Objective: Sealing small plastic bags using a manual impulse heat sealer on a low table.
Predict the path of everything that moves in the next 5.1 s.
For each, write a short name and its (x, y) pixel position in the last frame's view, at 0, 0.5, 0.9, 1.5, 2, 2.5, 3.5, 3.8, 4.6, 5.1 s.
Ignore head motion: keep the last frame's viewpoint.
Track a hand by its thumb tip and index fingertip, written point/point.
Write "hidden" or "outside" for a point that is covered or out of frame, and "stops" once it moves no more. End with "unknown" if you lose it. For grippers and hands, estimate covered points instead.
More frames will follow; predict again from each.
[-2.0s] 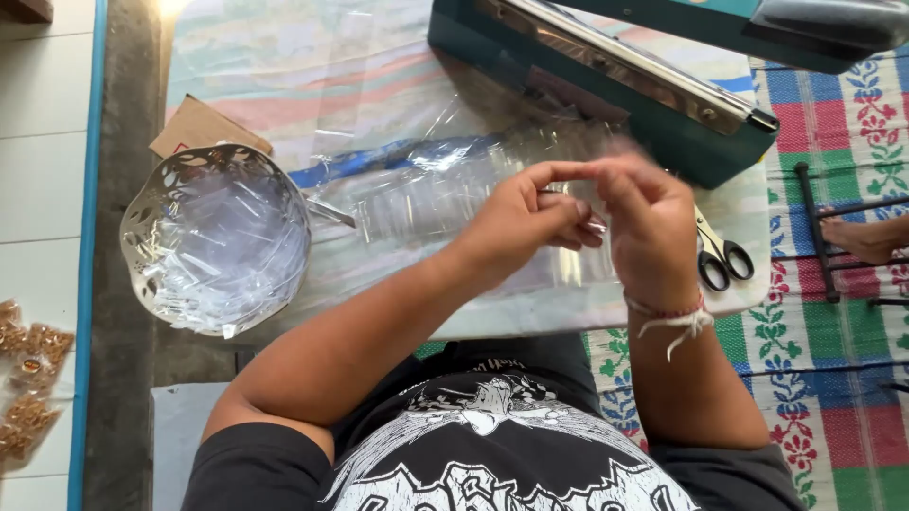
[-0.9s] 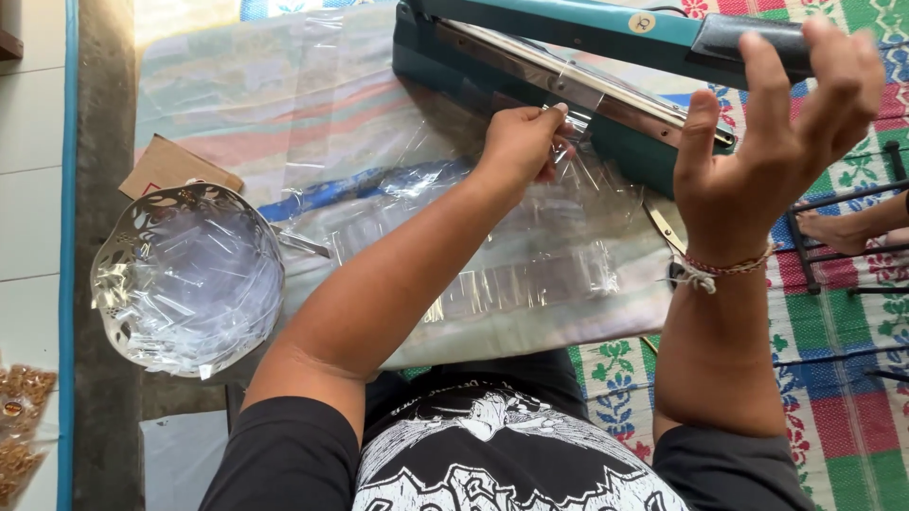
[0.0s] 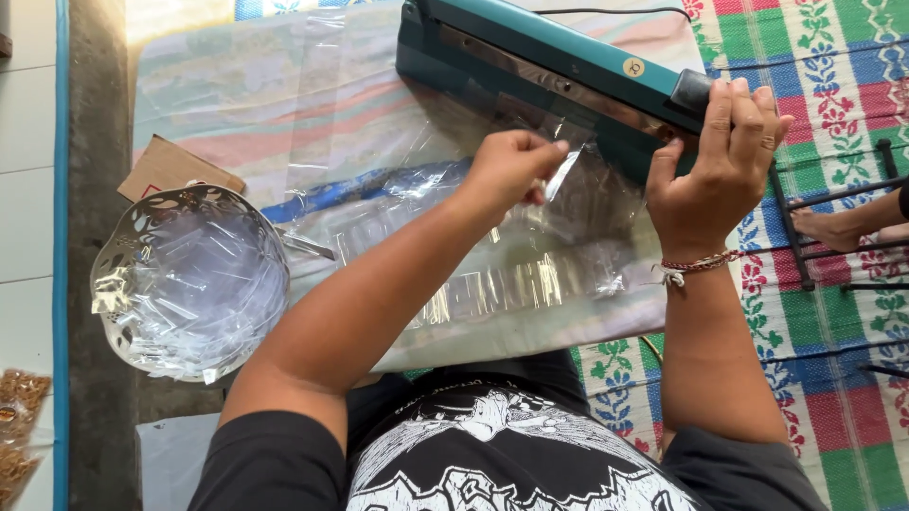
teal impulse heat sealer: (565, 80) (560, 80) (559, 81) (561, 84) (563, 80) (588, 77) (588, 77) (588, 77) (588, 77) (581, 79)
long clear plastic bag: (560, 173) (535, 202) (526, 201) (526, 199) (525, 201) (538, 202) (526, 222) (547, 205) (587, 148) (581, 157)
left hand: (566, 145)/(555, 164) (536, 237)/(530, 244) (508, 254)/(511, 270) (503, 254)/(509, 280) (497, 267)/(510, 291) (508, 271)/(526, 298) (509, 200)/(548, 196) (553, 157)/(581, 139) (584, 118)/(603, 116) (580, 119)/(602, 114)
right hand: (677, 142)/(719, 82) (660, 149)/(717, 86) (659, 147)/(715, 87) (640, 138)/(718, 90) (656, 144)/(724, 81) (655, 161)/(731, 112) (524, 276)/(518, 263) (546, 235)/(553, 204) (732, 147)/(794, 94) (693, 155)/(750, 95)

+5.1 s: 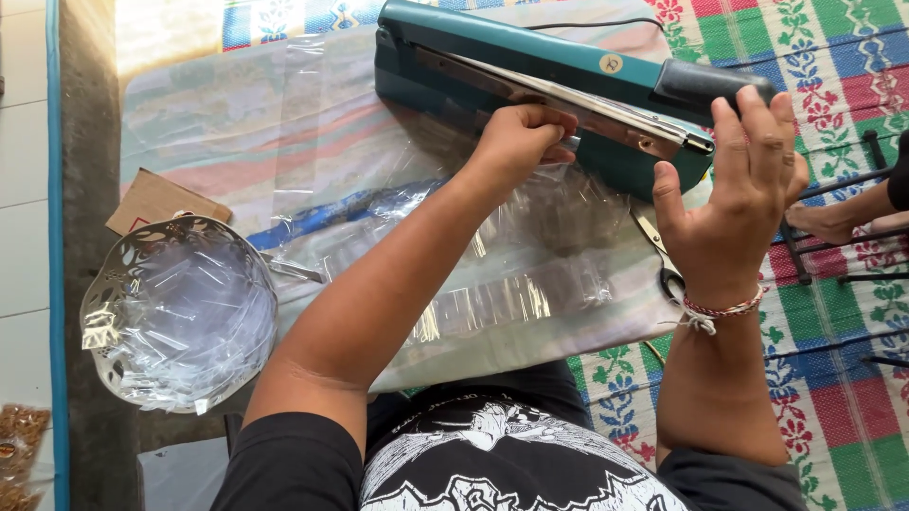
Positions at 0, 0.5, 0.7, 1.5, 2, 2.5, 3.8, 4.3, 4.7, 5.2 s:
long clear plastic bag: (560, 168) (556, 175) (554, 178) (541, 206) (532, 220) (533, 222) (540, 220) (556, 223) (572, 228) (564, 265)
left hand: (555, 130)/(577, 125) (561, 126)/(578, 122) (562, 134)/(576, 130) (525, 265)/(540, 258) (499, 313)/(514, 296) (498, 318)/(508, 305) (512, 319)/(522, 310) (548, 318)/(559, 302) (553, 318)/(566, 305) (514, 357)/(526, 353)
right hand: (663, 163)/(714, 103) (671, 168)/(697, 122) (665, 157)/(707, 102) (642, 176)/(702, 108) (641, 179)/(702, 109) (652, 172)/(701, 110) (631, 156)/(720, 94) (553, 199)/(556, 162) (569, 195)/(576, 152) (576, 220)/(578, 190)

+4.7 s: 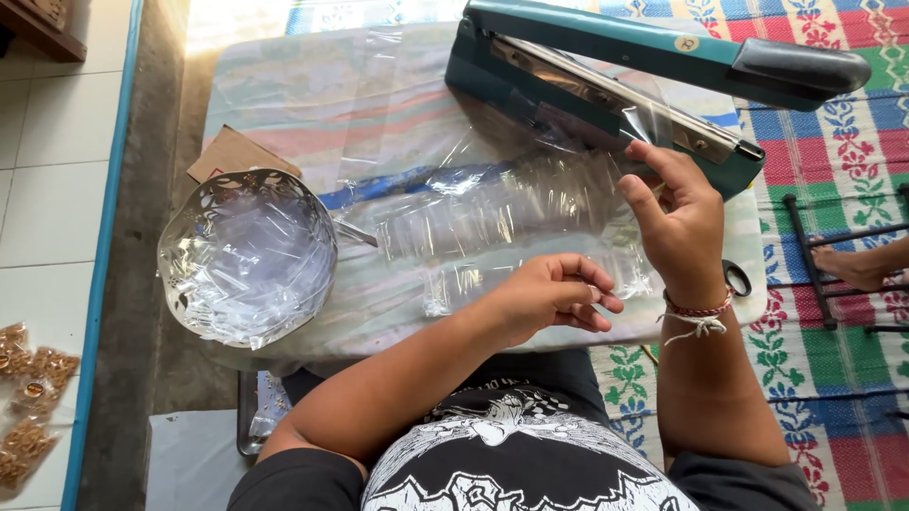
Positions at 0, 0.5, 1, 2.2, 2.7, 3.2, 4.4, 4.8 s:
long clear plastic bag: (625, 210) (614, 243) (555, 288) (556, 252) (549, 243) (553, 236) hidden hidden
long clear plastic bag: hidden hidden hidden hidden hidden hidden (549, 371) (589, 364)
left hand: (595, 297)/(609, 286) (554, 329)/(567, 326) (456, 350)/(457, 358) (455, 276)/(444, 268) (439, 274)/(434, 273) (446, 272)/(442, 278) (506, 349)/(505, 357) (501, 386)/(507, 375)
right hand: (628, 176)/(637, 138) (630, 202)/(634, 176) (618, 238)/(623, 231) (643, 219)/(672, 204) (636, 211)/(680, 188) (649, 197)/(673, 188) (584, 421)/(591, 417) (719, 338)/(749, 317)

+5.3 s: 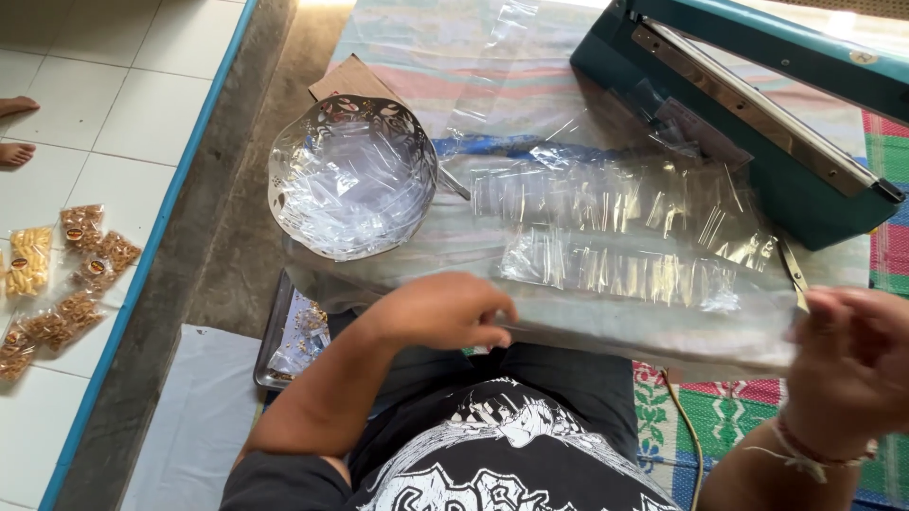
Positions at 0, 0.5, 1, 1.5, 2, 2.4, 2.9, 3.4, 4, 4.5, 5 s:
teal impulse heat sealer: (753, 105) (753, 105) (753, 105) (753, 105) (770, 98) (749, 103) (743, 104) (736, 108) stops
long clear plastic bag: (653, 341) (625, 342) (671, 293) (715, 171) (740, 168) (739, 174) (733, 180) (721, 187) (715, 193) (703, 207) (699, 212)
left hand: (506, 341)/(510, 326) (629, 345)/(646, 326) (664, 280)/(671, 294) (713, 147)/(710, 173) (754, 118)/(752, 142) (758, 117)/(756, 140) (754, 118)/(755, 139) (761, 140)/(751, 157) (741, 182)/(729, 192) (689, 225)/(678, 238) (658, 253)/(661, 272)
right hand: (818, 297)/(831, 299) (636, 319)/(637, 298) (681, 268)/(720, 239) (866, 186)/(881, 175) (893, 129)/outside (879, 147)/outside (884, 148)/(908, 131) (882, 112)/outside (886, 122)/(872, 114) (885, 125)/(857, 116) (886, 128)/(858, 118)

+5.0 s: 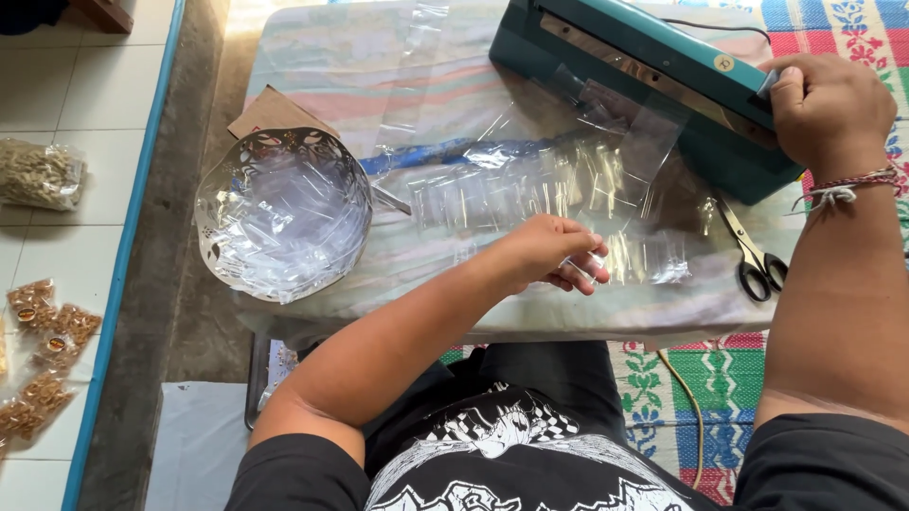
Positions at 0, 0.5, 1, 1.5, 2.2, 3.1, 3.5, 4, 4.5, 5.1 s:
teal impulse heat sealer: (650, 78) (652, 77) (654, 77) (675, 70) (675, 70) (675, 70) (675, 70) (670, 70) (656, 77) (656, 79)
long clear plastic bag: (628, 192) (624, 193) (629, 194) (644, 189) (671, 200) (659, 167) (659, 161) (654, 163) (648, 166) (645, 176)
left hand: (597, 238)/(604, 257) (598, 245)/(601, 266) (600, 250)/(607, 267) (603, 248)/(614, 267) (630, 265)/(633, 281) (674, 129)/(689, 122) (672, 121)/(693, 116) (671, 117)/(693, 115) (675, 116)/(687, 116) (649, 199)/(657, 199)
right hand: (793, 76)/(768, 69) (792, 73)/(773, 71) (796, 66)/(781, 65) (820, 96)/outside (690, 171)/(690, 153) (604, 261)/(584, 238) (897, 93)/(907, 74) (820, 53)/(833, 47) (799, 81)/(810, 87) (792, 78)/(766, 45)

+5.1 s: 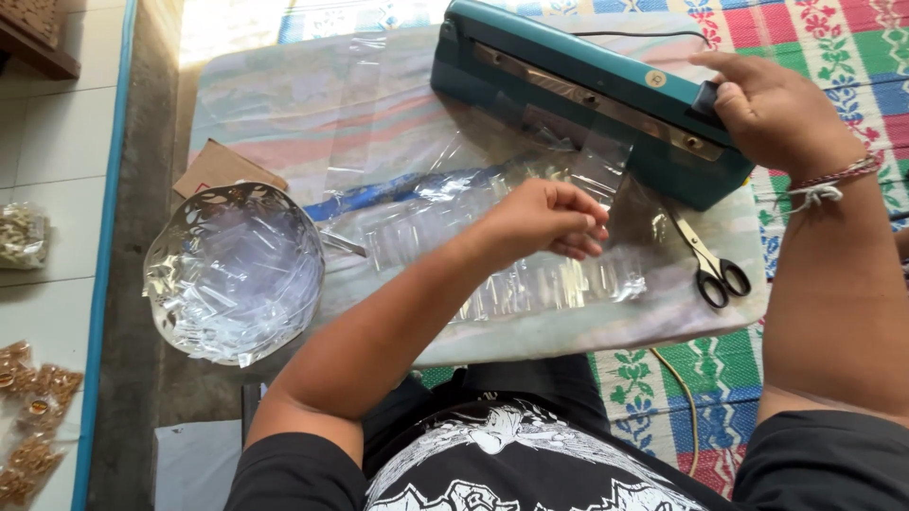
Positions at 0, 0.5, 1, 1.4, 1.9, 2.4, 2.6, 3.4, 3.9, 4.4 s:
teal impulse heat sealer: (594, 99) (594, 103) (596, 105) (596, 106) (595, 106) (594, 99) (592, 125) stops
long clear plastic bag: (589, 202) (585, 215) (579, 219) (581, 218) (580, 219) (588, 216) (599, 208) (620, 268) (554, 288) (548, 289)
left hand: (595, 225)/(604, 222) (554, 287)/(566, 287) (538, 307)/(554, 307) (547, 309)/(560, 309) (543, 310)/(558, 308) (554, 303)/(570, 307) (560, 297)/(576, 301) (543, 357)/(557, 368) (450, 322)/(473, 312) (454, 312)/(469, 271)
right hand: (724, 90)/(697, 56) (728, 93)/(701, 68) (730, 84)/(703, 72) (729, 83)/(701, 71) (732, 87)/(706, 75) (742, 81)/(751, 67) (752, 115)/(828, 66) (637, 224)/(640, 204) (626, 264)/(633, 255) (518, 315)/(528, 259)

